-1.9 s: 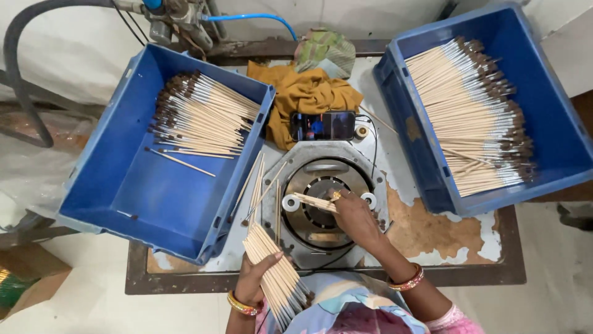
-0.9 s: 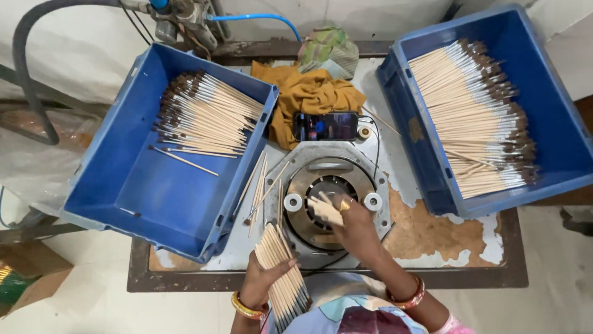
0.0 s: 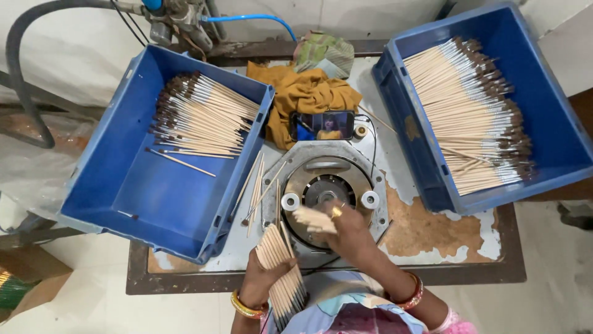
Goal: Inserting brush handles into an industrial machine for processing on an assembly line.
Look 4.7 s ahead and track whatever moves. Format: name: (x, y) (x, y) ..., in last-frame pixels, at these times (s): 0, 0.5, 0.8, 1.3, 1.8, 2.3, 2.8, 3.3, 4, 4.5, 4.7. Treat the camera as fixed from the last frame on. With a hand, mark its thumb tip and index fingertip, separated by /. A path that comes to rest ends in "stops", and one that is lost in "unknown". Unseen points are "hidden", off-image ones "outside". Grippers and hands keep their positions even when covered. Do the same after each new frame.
large bundle of wooden-handled brushes: (281, 276) (280, 272) (281, 269) (283, 273) (283, 258) (284, 256) (269, 262) (252, 283) (242, 301) (270, 271) (277, 269)
small bunch of wooden-handled brushes: (324, 223) (333, 202) (329, 207) (335, 206) (311, 237) (328, 219) (474, 141) (476, 158) hidden hidden hidden
small bunch of wooden-handled brushes: hidden hidden hidden hidden hidden hidden hidden hidden hidden (379, 204) (334, 193)
left hand: (290, 261)/(286, 245) (278, 245)/(279, 239) (291, 257)/(284, 242) (280, 244)/(281, 237) (297, 255)/(292, 233) (291, 239)/(288, 229) (275, 242)/(273, 236) (250, 260)/(245, 251) (240, 278)/(236, 270) (273, 253)/(267, 237) (279, 254)/(271, 236)
right hand: (320, 227)/(319, 207) (340, 204)/(334, 190) (329, 214)/(326, 201) (342, 207)/(341, 197) (312, 240)/(311, 227) (323, 229)/(333, 221) (463, 144)/(466, 142) (468, 154)/(449, 137) (259, 219)/(254, 207) (381, 196)/(375, 196) (340, 198)/(338, 193)

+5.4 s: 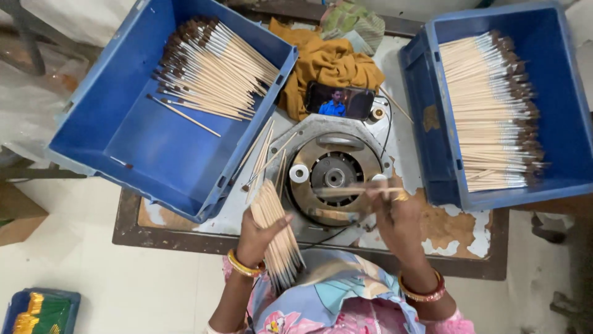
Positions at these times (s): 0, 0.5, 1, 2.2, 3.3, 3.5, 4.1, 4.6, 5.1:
large bundle of wooden-handled brushes: (277, 233) (275, 247) (279, 252) (274, 256) (284, 245) (282, 246) (285, 245) (269, 260) (275, 239)
small bunch of wooden-handled brushes: (361, 190) (344, 182) (342, 179) (339, 195) (327, 218) (346, 184) (319, 228) (337, 188) (364, 181)
left hand: (290, 225)/(285, 213) (284, 236)/(281, 224) (276, 222)/(277, 216) (283, 239)/(280, 228) (300, 237)/(301, 221) (288, 228)/(285, 215) (297, 242)/(299, 221) (276, 238)/(274, 228) (286, 223)/(283, 218)
right hand: (353, 199)/(351, 195) (338, 192)/(334, 183) (357, 187)/(355, 180) (333, 202)/(330, 191) (332, 221)/(337, 215) (354, 188)/(352, 180) (325, 228)/(325, 217) (345, 191)/(342, 178) (354, 196)/(351, 184)

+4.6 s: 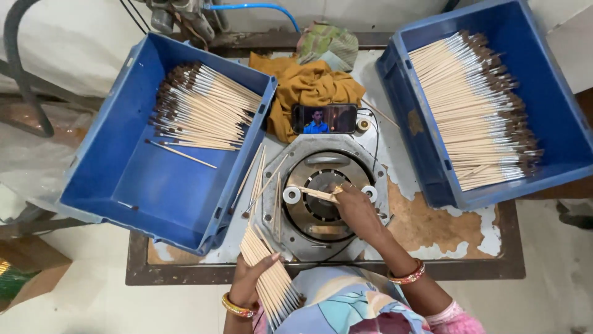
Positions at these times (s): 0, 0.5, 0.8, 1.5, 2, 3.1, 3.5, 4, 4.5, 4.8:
large bundle of wooden-handled brushes: (271, 276) (273, 256) (273, 270) (276, 271) (284, 258) (280, 258) (278, 260) (299, 260) (276, 260) (281, 265)
small bunch of wooden-handled brushes: (329, 197) (352, 187) (331, 198) (335, 199) (309, 242) (347, 193) (332, 196) (317, 244) (335, 195) (327, 214)
left hand: (275, 254)/(272, 245) (281, 238)/(279, 233) (274, 249)/(277, 243) (270, 243)/(275, 237) (299, 253)/(295, 233) (285, 240)/(285, 234) (285, 250)/(283, 239) (314, 261)/(313, 238) (283, 247)/(278, 238) (294, 255)/(289, 242)
right hand: (337, 199)/(332, 186) (343, 203)/(339, 192) (338, 200)/(336, 186) (346, 199)/(338, 183) (317, 238)/(315, 228) (351, 200)/(343, 187) (338, 202)/(332, 186) (325, 248)/(326, 236) (340, 198)/(338, 183) (329, 216)/(324, 200)

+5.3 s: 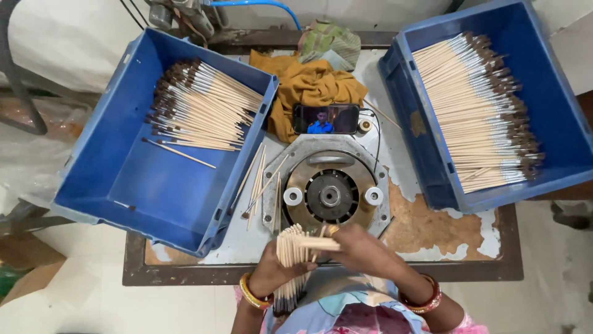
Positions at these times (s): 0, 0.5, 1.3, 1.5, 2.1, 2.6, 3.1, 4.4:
large bundle of wooden-handled brushes: (290, 264) (277, 265) (276, 265) (274, 265) (274, 253) (273, 267) (275, 264) (280, 262)
small bunch of wooden-handled brushes: (326, 244) (335, 201) (339, 200) (331, 200) (361, 198) (331, 205) (336, 202) (318, 225)
left hand: (310, 263)/(308, 245) (281, 248)/(278, 239) (281, 245)/(281, 239) (279, 252)/(280, 244) (288, 246)/(286, 239) (284, 259)/(282, 246) (283, 248)/(280, 239) (294, 256)/(289, 241)
right hand: (329, 248)/(334, 240) (342, 202)/(338, 189) (354, 206)/(348, 189) (340, 206)/(338, 191) (349, 217)/(345, 199) (333, 212)/(328, 196) (347, 203)/(338, 185) (323, 227)/(319, 209)

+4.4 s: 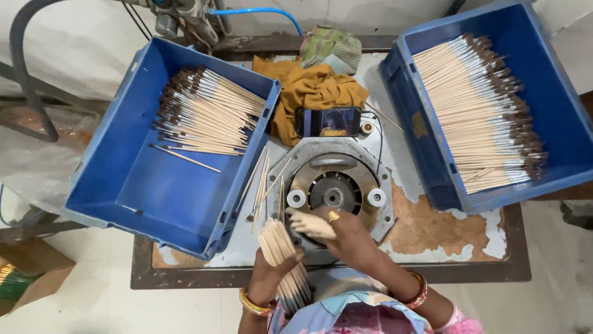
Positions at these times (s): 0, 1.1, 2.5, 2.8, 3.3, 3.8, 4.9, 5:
large bundle of wooden-handled brushes: (284, 264) (284, 265) (279, 266) (289, 260) (303, 264) (297, 263) (154, 199) (149, 155)
small bunch of wooden-handled brushes: (320, 226) (320, 235) (336, 205) (349, 207) (347, 224) (357, 226) (483, 150) (480, 154)
left hand: (297, 258)/(292, 243) (300, 264)/(294, 249) (290, 258)/(285, 242) (302, 256)/(294, 239) (317, 263)/(308, 243) (308, 253)/(303, 241) (178, 191)/(157, 177) (170, 174)/(147, 157)
right hand: (325, 229)/(320, 211) (332, 236)/(329, 219) (344, 212)/(338, 193) (343, 216)/(347, 203) (329, 229)/(340, 230) (335, 236)/(333, 232) (470, 159)/(481, 135) (473, 161)/(479, 142)

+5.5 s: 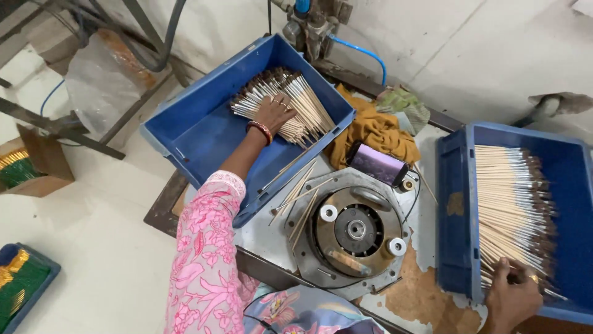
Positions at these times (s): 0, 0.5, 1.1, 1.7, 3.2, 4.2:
large bundle of wooden-handled brushes: (271, 116) (243, 135) (239, 168) (224, 140) (292, 268) (293, 264)
single wooden-handled brush: hidden hidden hidden hidden (384, 243) (358, 224)
left hand: (287, 115)/(292, 112) (267, 137)/(267, 134) (256, 165)/(253, 149) (229, 121)/(227, 120) (302, 242)/(302, 237) (303, 243)/(302, 235)
right hand: (505, 263)/(506, 266) (506, 266)/(507, 270) (503, 257)/(504, 263) (501, 257)/(503, 262) (390, 249)/(389, 246) (368, 235)/(368, 229)

